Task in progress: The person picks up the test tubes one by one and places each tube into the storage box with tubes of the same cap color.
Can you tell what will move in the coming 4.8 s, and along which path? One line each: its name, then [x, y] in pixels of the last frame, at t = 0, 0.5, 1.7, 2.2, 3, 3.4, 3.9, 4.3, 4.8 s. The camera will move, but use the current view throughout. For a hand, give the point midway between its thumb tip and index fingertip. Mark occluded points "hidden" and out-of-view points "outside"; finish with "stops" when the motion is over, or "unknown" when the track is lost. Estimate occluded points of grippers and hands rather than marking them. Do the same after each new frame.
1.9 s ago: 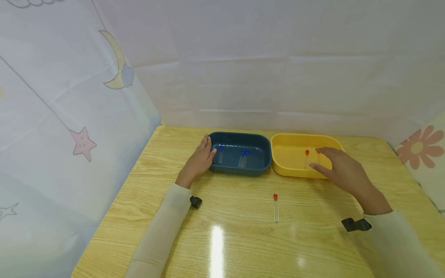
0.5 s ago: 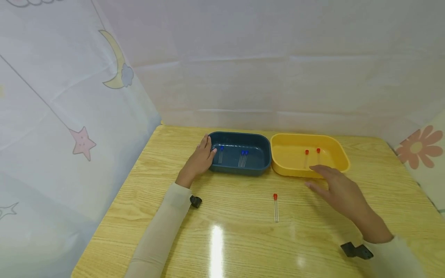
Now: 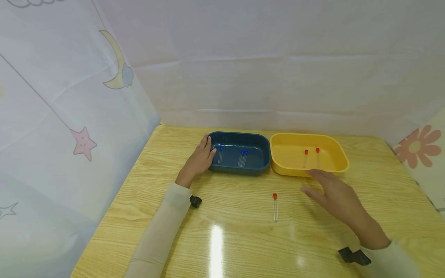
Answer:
right hand: [309, 182] [303, 188] [290, 200] [283, 207] [281, 209] [280, 210] [280, 209] [281, 209] [285, 210]

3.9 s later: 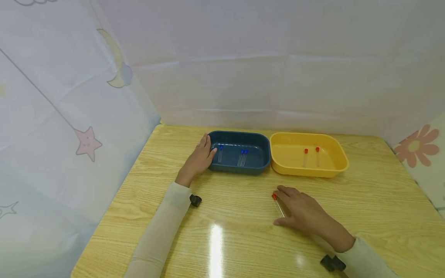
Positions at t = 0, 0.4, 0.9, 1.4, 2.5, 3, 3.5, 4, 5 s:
clear test tube with red cap: [280, 207] [277, 208] [279, 208] [279, 208] [278, 207] [278, 204] [279, 198] [283, 191] [290, 181]
right hand: [280, 208] [281, 208] [285, 209] [283, 210] [283, 209] [284, 204] [285, 197] [289, 190] [297, 180]

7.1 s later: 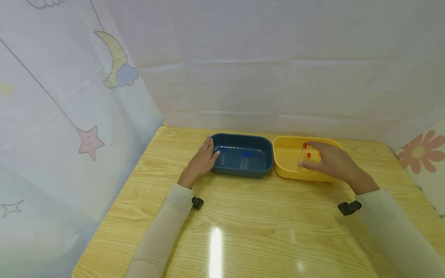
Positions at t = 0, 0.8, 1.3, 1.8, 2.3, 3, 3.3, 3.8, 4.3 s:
clear test tube with red cap: [303, 154] [305, 148] [303, 149] [299, 152] [297, 155] [295, 158] stops
right hand: [309, 154] [308, 149] [307, 151] [303, 154] [301, 157] [299, 160] stops

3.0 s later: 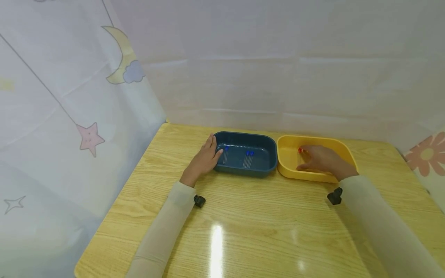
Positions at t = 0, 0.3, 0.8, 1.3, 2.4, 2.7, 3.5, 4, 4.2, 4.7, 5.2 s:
right hand: [303, 160] [303, 160] [303, 162] [303, 161] [307, 155] [308, 155] [310, 158] [310, 161] [310, 163] [310, 165] [310, 167]

